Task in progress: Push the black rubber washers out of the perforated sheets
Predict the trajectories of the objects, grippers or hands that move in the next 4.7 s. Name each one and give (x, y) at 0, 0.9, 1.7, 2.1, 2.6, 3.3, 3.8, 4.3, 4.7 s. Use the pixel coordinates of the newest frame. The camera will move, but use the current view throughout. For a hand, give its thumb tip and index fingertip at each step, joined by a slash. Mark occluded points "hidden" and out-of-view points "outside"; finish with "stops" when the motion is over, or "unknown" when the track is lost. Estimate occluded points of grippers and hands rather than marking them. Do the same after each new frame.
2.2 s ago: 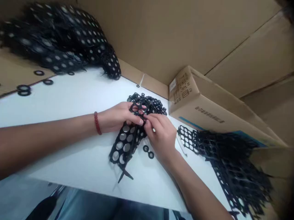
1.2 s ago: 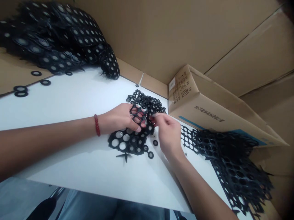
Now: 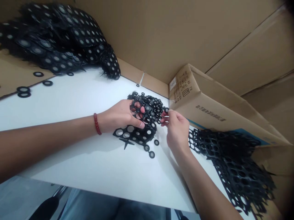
black perforated rubber sheet: (136, 125) (140, 119) (140, 120) (144, 114) (141, 110) (145, 111) (142, 113) (143, 111) (140, 111)
left hand: (146, 126)/(143, 114) (145, 116)/(143, 106) (149, 122)/(147, 117) (144, 114)/(143, 110) (146, 120)/(145, 108) (142, 119)/(144, 106) (147, 123)/(143, 108) (145, 123)/(143, 107) (145, 124)/(146, 110)
right hand: (169, 112)/(162, 116) (171, 111)/(168, 107) (155, 122)/(150, 121) (169, 112)/(164, 112) (149, 121)/(145, 118) (165, 114)/(164, 112) (147, 124)/(149, 117) (173, 110)/(167, 115) (150, 119)/(153, 113)

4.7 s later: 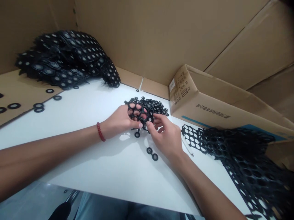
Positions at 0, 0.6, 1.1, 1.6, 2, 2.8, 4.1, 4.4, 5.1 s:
black perforated rubber sheet: (140, 116) (141, 117) (142, 120) (142, 120) (143, 120) (138, 121) (139, 125) (138, 124) (136, 116)
left hand: (145, 127)/(145, 114) (144, 128)/(145, 115) (144, 131)/(147, 120) (144, 130)/(145, 120) (144, 131)/(145, 118) (147, 121)/(143, 125) (149, 127)/(141, 130) (149, 128)/(139, 129) (139, 125)/(132, 122)
right hand: (149, 122)/(152, 116) (173, 113)/(166, 115) (153, 121)/(151, 119) (151, 123)/(153, 119) (158, 116)/(153, 119) (146, 124)/(143, 122) (152, 121)/(149, 126) (152, 122)/(148, 126) (150, 119)/(146, 124)

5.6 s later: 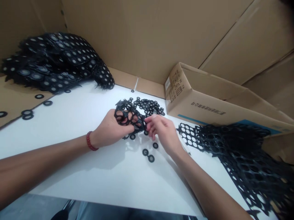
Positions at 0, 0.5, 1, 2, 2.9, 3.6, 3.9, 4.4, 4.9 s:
black perforated rubber sheet: (130, 118) (131, 121) (129, 118) (128, 118) (146, 134) (123, 139) (121, 137) (124, 140) (127, 140)
left hand: (132, 126)/(123, 125) (134, 131)/(126, 131) (132, 126)/(120, 122) (132, 131)/(125, 128) (142, 148)/(150, 143) (142, 122)/(137, 120) (140, 121)/(130, 111) (141, 123)/(132, 113) (141, 127)/(132, 117)
right hand: (152, 116)/(148, 123) (148, 125)/(149, 136) (161, 114)/(160, 120) (147, 119)/(144, 123) (163, 109)/(157, 110) (147, 132)/(139, 127) (161, 114)/(155, 109) (145, 126)/(142, 121) (153, 119)/(147, 123)

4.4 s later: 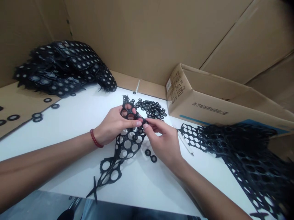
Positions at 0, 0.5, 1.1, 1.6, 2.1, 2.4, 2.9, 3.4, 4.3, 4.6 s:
black perforated rubber sheet: (127, 141) (130, 140) (132, 142) (130, 144) (131, 142) (129, 142) (130, 142) (131, 142) (127, 154) (123, 148)
left hand: (143, 124)/(134, 114) (144, 128)/(134, 118) (146, 135)/(136, 123) (146, 130)/(137, 123) (144, 134)/(140, 119) (144, 133)/(141, 119) (144, 130)/(141, 117) (144, 128)/(142, 120) (145, 133)/(141, 132) (137, 127)/(136, 127)
right hand: (147, 126)/(145, 122) (155, 120)/(149, 124) (147, 131)/(152, 143) (148, 133)/(148, 145) (145, 126)/(149, 141) (147, 125)/(149, 135) (144, 130)/(146, 135) (147, 130)/(149, 134) (151, 125)/(148, 130) (164, 116)/(160, 118)

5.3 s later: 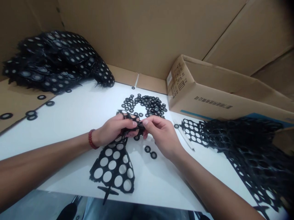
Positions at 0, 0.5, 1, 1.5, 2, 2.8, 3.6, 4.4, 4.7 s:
black perforated rubber sheet: (117, 150) (120, 142) (120, 148) (120, 145) (118, 142) (116, 142) (115, 140) stops
left hand: (139, 124)/(132, 133) (138, 118)/(130, 123) (138, 129)/(129, 132) (134, 124)/(125, 124) (129, 124)/(123, 125) (126, 124)/(123, 128) (123, 120)/(125, 123) (121, 120)/(120, 123) (123, 121)/(124, 125)
right hand: (142, 120)/(142, 128) (154, 117)/(150, 114) (151, 121)/(142, 121) (141, 122)/(137, 120) (145, 120)/(140, 120) (146, 119)/(141, 123) (140, 125)/(136, 123) (143, 123)/(137, 125) (138, 127)/(136, 125)

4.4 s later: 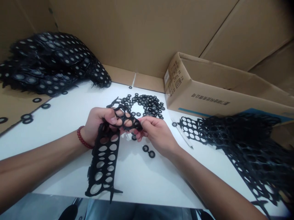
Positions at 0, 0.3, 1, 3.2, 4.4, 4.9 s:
black perforated rubber sheet: (108, 142) (109, 142) (103, 143) (100, 141) (111, 134) (115, 137)
left hand: (116, 121)/(115, 124) (118, 121)/(119, 125) (115, 121)/(111, 124) (110, 120)/(105, 122) (135, 118)/(134, 120) (138, 126)/(134, 126)
right hand: (139, 122)/(134, 125) (135, 127)/(133, 125) (135, 130)/(131, 132) (132, 135)/(130, 129) (137, 124)/(138, 119) (136, 128)/(133, 121)

